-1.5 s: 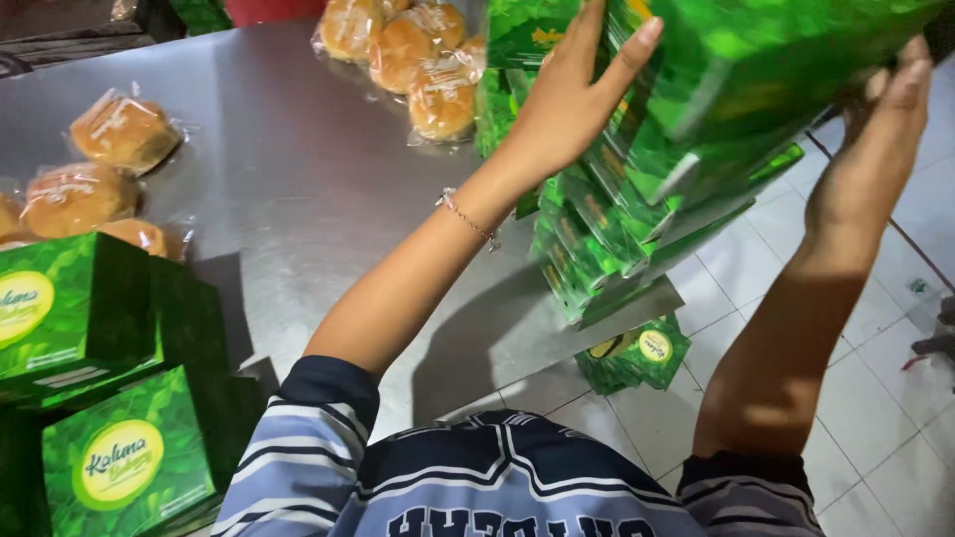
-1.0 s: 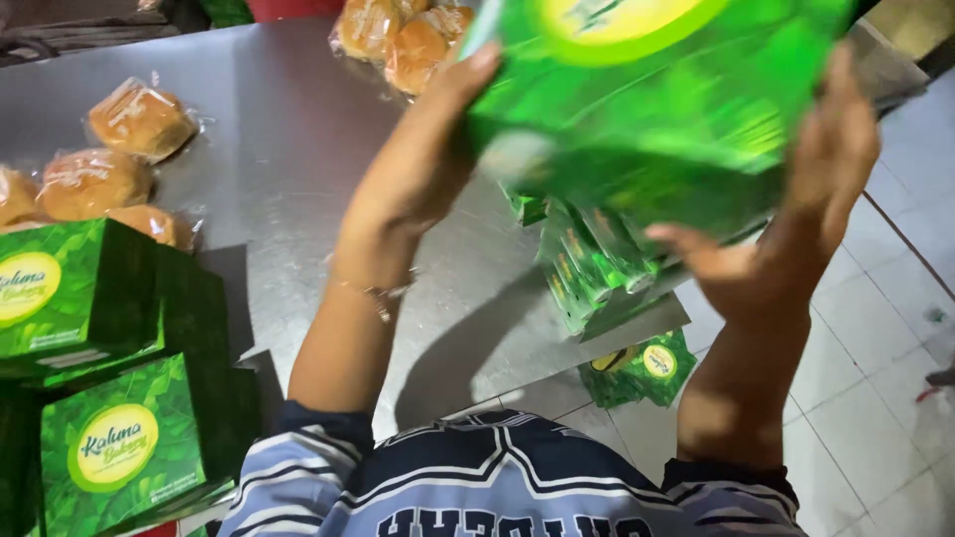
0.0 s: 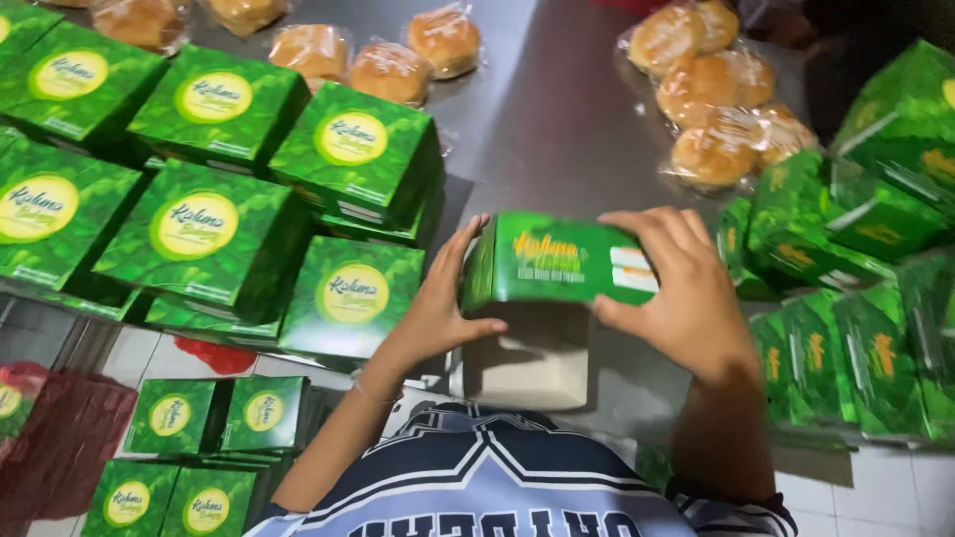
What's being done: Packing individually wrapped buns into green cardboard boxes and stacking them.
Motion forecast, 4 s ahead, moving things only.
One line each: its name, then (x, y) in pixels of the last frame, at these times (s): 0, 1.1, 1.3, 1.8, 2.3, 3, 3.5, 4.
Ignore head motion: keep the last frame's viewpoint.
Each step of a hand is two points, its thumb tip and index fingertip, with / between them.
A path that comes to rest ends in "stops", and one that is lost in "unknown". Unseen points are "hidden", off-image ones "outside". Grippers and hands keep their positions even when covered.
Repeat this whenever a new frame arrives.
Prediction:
green cardboard bakery box: (540, 306) (530, 279) (535, 287) (492, 300) (512, 299) (516, 307) (500, 336) (506, 333)
plastic-wrapped bun: hidden (413, 125) (485, 117) (714, 176) (516, 332) (505, 341) hidden hidden
left hand: (494, 316)/(476, 217) (456, 297)/(457, 242) (462, 308)/(465, 250) (435, 275)/(433, 251) (454, 277)/(451, 248) (444, 310)/(447, 268) (427, 326)/(427, 293) (479, 348)/(450, 312)
right hand: (602, 307)/(608, 224) (462, 126)/(461, 131) (526, 94)/(529, 100) (829, 178)/(827, 189) (565, 320)/(581, 301) (552, 326)/(564, 318) (566, 331)/(563, 304) (544, 342)/(552, 318)

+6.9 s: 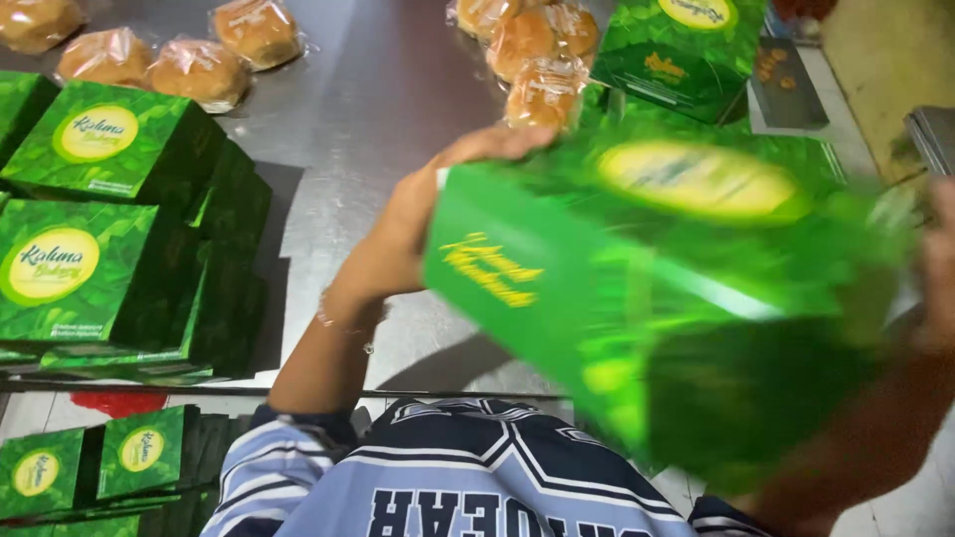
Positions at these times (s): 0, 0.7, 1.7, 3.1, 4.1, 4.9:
green cardboard bakery box: (657, 283) (448, 281) (319, 289) (316, 266) (351, 278) (353, 278)
plastic-wrapped bun: (542, 101) (542, 101) (542, 101) (461, 186) (311, 300) (350, 318)
left hand: (517, 236)/(521, 160) (294, 284)/(262, 202) (257, 262)/(218, 232) (241, 245)/(208, 219) (256, 250)/(248, 215) (259, 252)/(249, 215)

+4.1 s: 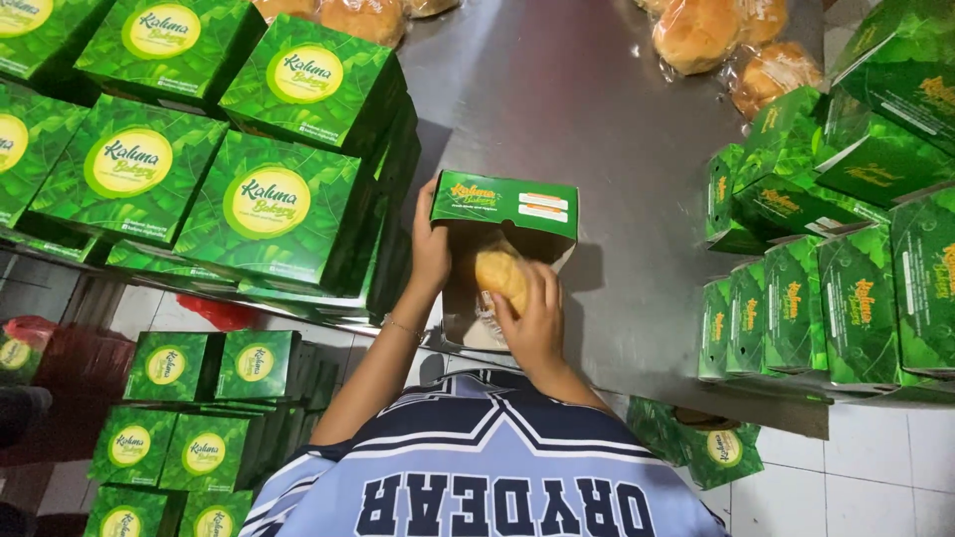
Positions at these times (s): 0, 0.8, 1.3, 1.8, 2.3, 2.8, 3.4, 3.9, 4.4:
green cardboard bakery box: (503, 254) (508, 256) (507, 267) (498, 289) (490, 298) (485, 293) (438, 281) (385, 266) (389, 276)
plastic-wrapped bun: (501, 279) (491, 292) (487, 313) (486, 329) hidden hidden hidden hidden hidden
left hand: (444, 215)/(444, 179) (452, 219)/(451, 180) (448, 236)/(441, 196) (429, 262)/(437, 230) (436, 283)/(429, 267) (461, 308)/(431, 270) (442, 300)/(440, 265) (381, 293)/(384, 268) (213, 304)/(195, 300)
right hand: (498, 292)/(523, 267) (521, 262)/(536, 262) (504, 297)/(513, 282) (553, 272)/(554, 255) (530, 301)/(542, 272) (504, 314)/(531, 274) (449, 313)/(482, 265) (401, 303)/(433, 248) (427, 289)/(448, 260)

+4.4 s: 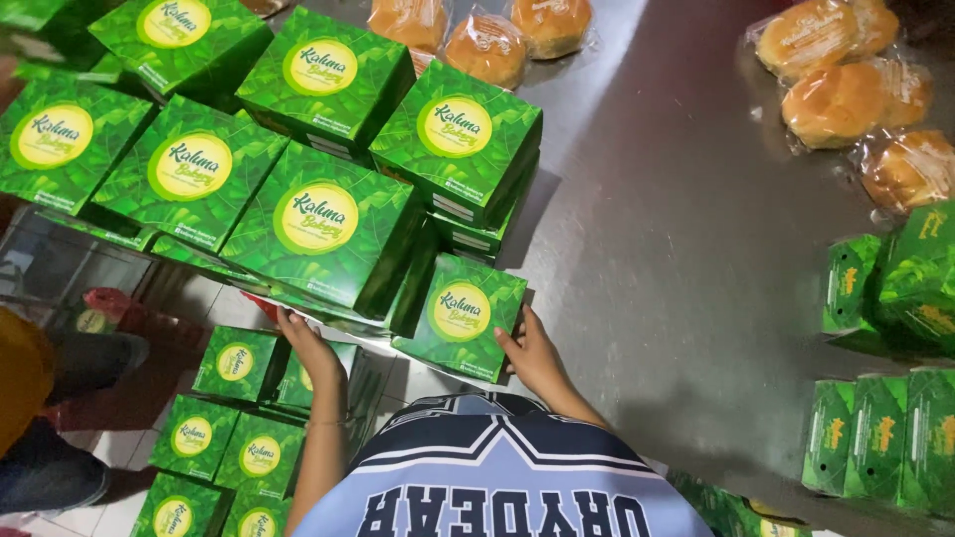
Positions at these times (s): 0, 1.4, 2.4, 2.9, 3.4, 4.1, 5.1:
green cardboard bakery box: (463, 316) (424, 309) stops
green cardboard bakery box: hidden outside (639, 254) (626, 217) (567, 239) (562, 246) (587, 276)
plastic-wrapped bun: (833, 104) (833, 104) (833, 104) (833, 104) (833, 104) (775, 111) (582, 335)
left hand: (291, 318)/(273, 310) outside (589, 282)/(579, 225) (580, 255)/(542, 190) (539, 244)/(507, 195) (526, 230)/(496, 190) (537, 271)/(529, 227)
right hand: (498, 333)/(520, 302) outside (732, 310)/(701, 288) (709, 265)/(701, 242) (667, 231)/(622, 223) (796, 137)/(795, 130) (587, 338)/(598, 308)

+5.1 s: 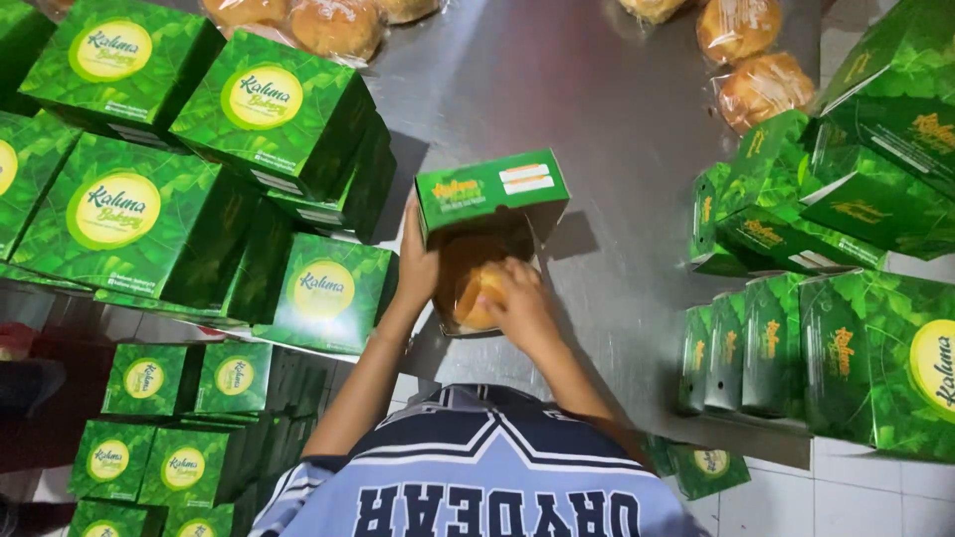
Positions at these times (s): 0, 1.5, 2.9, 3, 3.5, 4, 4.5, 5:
green cardboard bakery box: (489, 239) (500, 284) (509, 279) (509, 282) (500, 278) (455, 269) (329, 275) (311, 271)
green cardboard bakery box: (883, 362) (883, 362) (883, 362) (883, 362) (883, 362) (883, 362) (883, 362) (909, 335)
left hand: (435, 239)/(419, 195) (444, 251)/(448, 238) (482, 348)/(492, 313) (483, 351)/(492, 303) (463, 349)/(471, 321) (414, 319)/(379, 280) (378, 291)/(351, 256) (799, 347)/(795, 280)
right hand: (492, 298)/(498, 267) (559, 286)/(559, 256) (571, 304)/(570, 292) (577, 302)/(572, 289) (548, 313)/(554, 287) (503, 318)/(519, 282) (610, 431)/(581, 366) outside

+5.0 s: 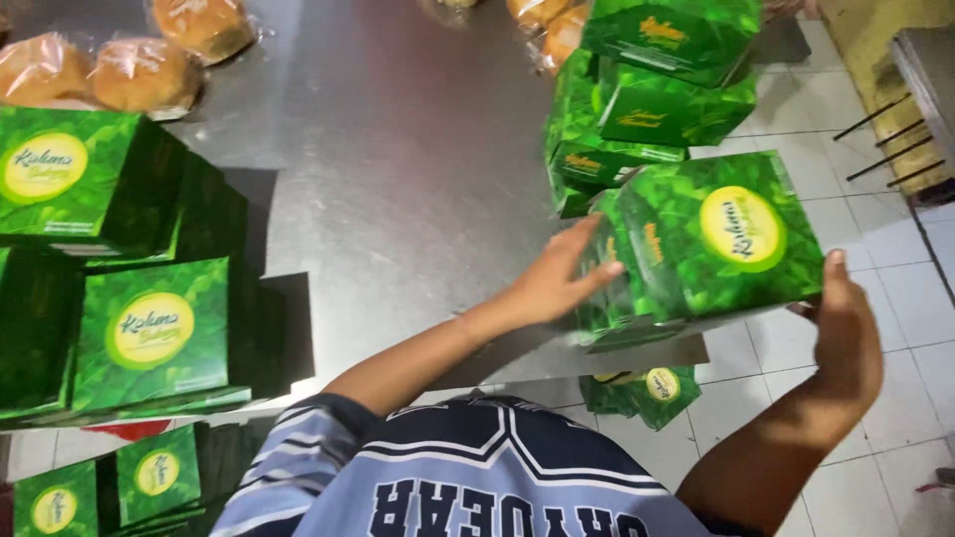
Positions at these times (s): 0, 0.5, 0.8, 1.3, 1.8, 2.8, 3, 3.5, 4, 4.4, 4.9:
green cardboard bakery box: (724, 236) (666, 211) (480, 221) (347, 284) (329, 286) (354, 264) (362, 263) (384, 275) (392, 298) (391, 292) (329, 276)
plastic-wrapped bun: (566, 39) (566, 39) (566, 39) (566, 39) (566, 39) (566, 39) (364, 315) (371, 311) hidden hidden hidden
left hand: (610, 273)/(597, 214) (556, 273)/(537, 188) (417, 265)/(364, 207) (324, 330)/(261, 303) (276, 308)/(221, 276) (299, 278)/(263, 242) (308, 286)/(275, 248) (293, 300)/(287, 263) (313, 307)/(297, 285) (362, 306)/(317, 284) (285, 296)/(214, 254)
right hand: (845, 271)/(830, 267) (726, 299)/(755, 258) (565, 275)/(582, 214) (412, 218)/(393, 225) (504, 100)/(494, 110) (407, 290)/(416, 256) (361, 325)/(367, 288) (423, 255)/(419, 240) (450, 258)/(449, 238) (423, 287)/(437, 261) (384, 290)/(397, 254)

